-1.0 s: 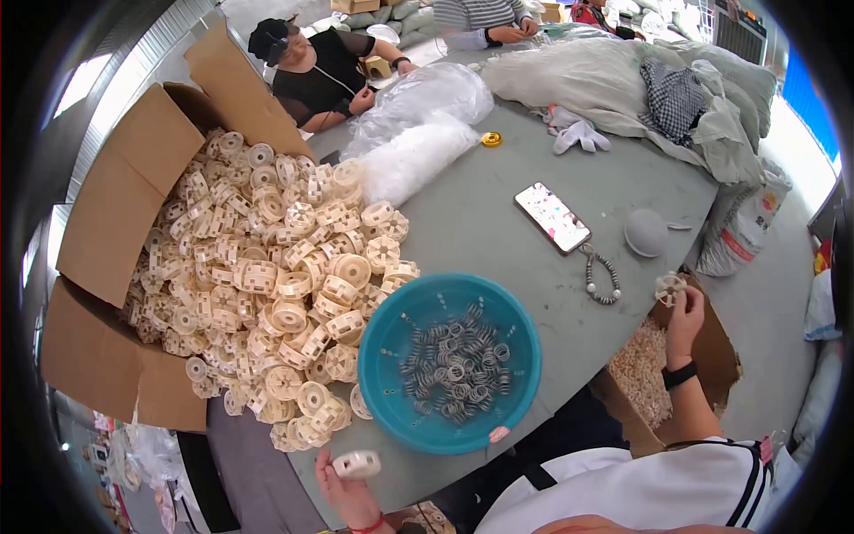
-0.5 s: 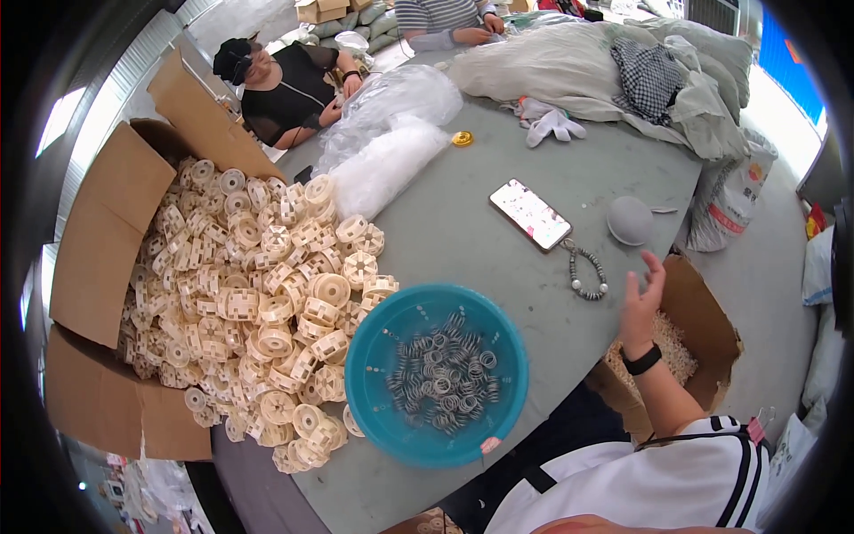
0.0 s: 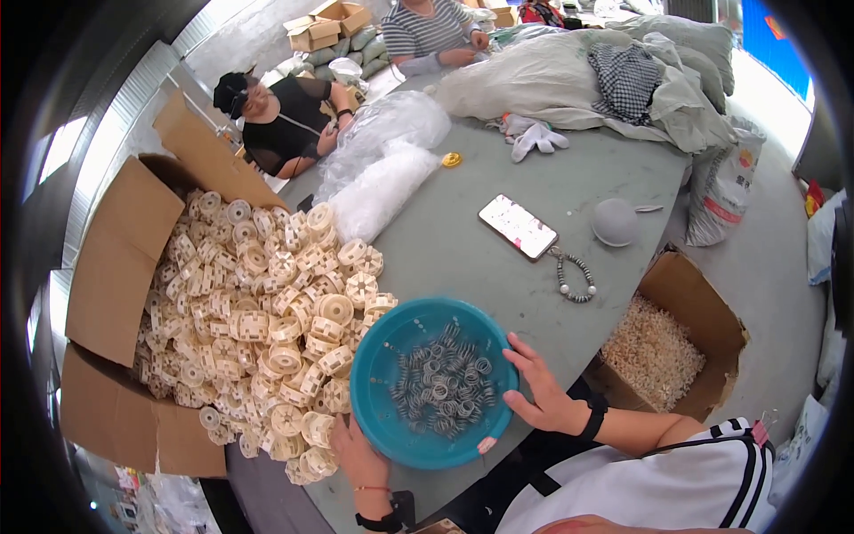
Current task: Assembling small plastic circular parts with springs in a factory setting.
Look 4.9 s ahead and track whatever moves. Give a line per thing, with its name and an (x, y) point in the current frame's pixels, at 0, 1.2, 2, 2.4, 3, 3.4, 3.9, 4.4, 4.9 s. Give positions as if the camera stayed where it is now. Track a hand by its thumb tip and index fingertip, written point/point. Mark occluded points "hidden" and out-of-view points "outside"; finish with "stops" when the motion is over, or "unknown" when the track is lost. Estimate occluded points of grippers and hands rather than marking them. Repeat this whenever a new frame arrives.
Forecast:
cream plastic wheel housing: hidden hidden hidden hidden hidden hidden (349, 432) (406, 411) (412, 414)
left hand: (375, 434)/(352, 416) (366, 428)/(367, 419) (365, 431)/(369, 421) (360, 429)/(365, 420) (368, 431)/(365, 420) (366, 426)/(368, 413) (362, 437)/(346, 425) (391, 416)/(404, 396) (427, 412)/(411, 402)
right hand: (507, 395)/(507, 355) (517, 367)/(506, 355) (517, 368)/(506, 353) (517, 368)/(506, 353) (515, 368)/(504, 353) (516, 367)/(502, 356) (516, 368)/(511, 360) (447, 420)/(433, 390) (438, 414)/(419, 393)

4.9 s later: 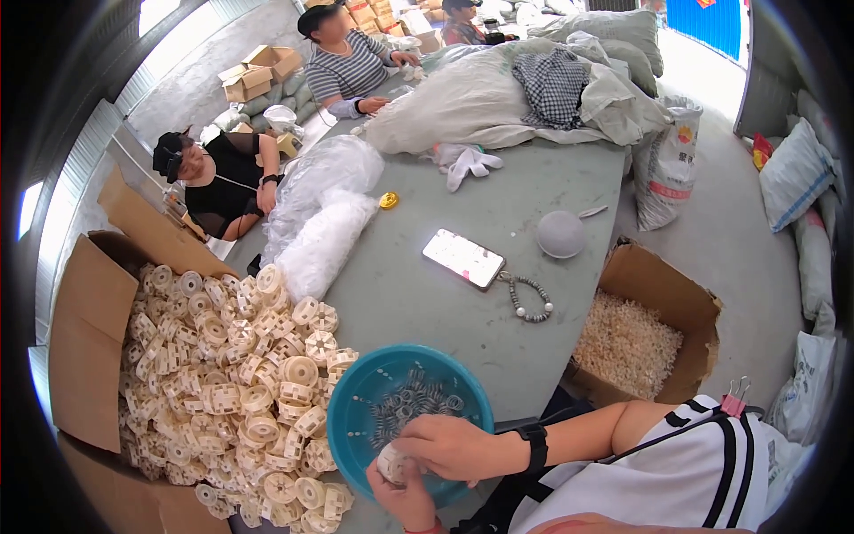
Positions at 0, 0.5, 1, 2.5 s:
cream plastic wheel housing: (395, 465) (392, 454) (380, 455) hidden
cream spoked plastic insert: (396, 462) (401, 456) (442, 387) hidden
left hand: (409, 460)/(392, 453) (371, 468)/(381, 454) (371, 463)/(377, 457) (353, 498)/(327, 488)
right hand: (420, 461)/(396, 445) (403, 444)/(403, 442) (461, 372)/(454, 369) (498, 356)/(492, 339)

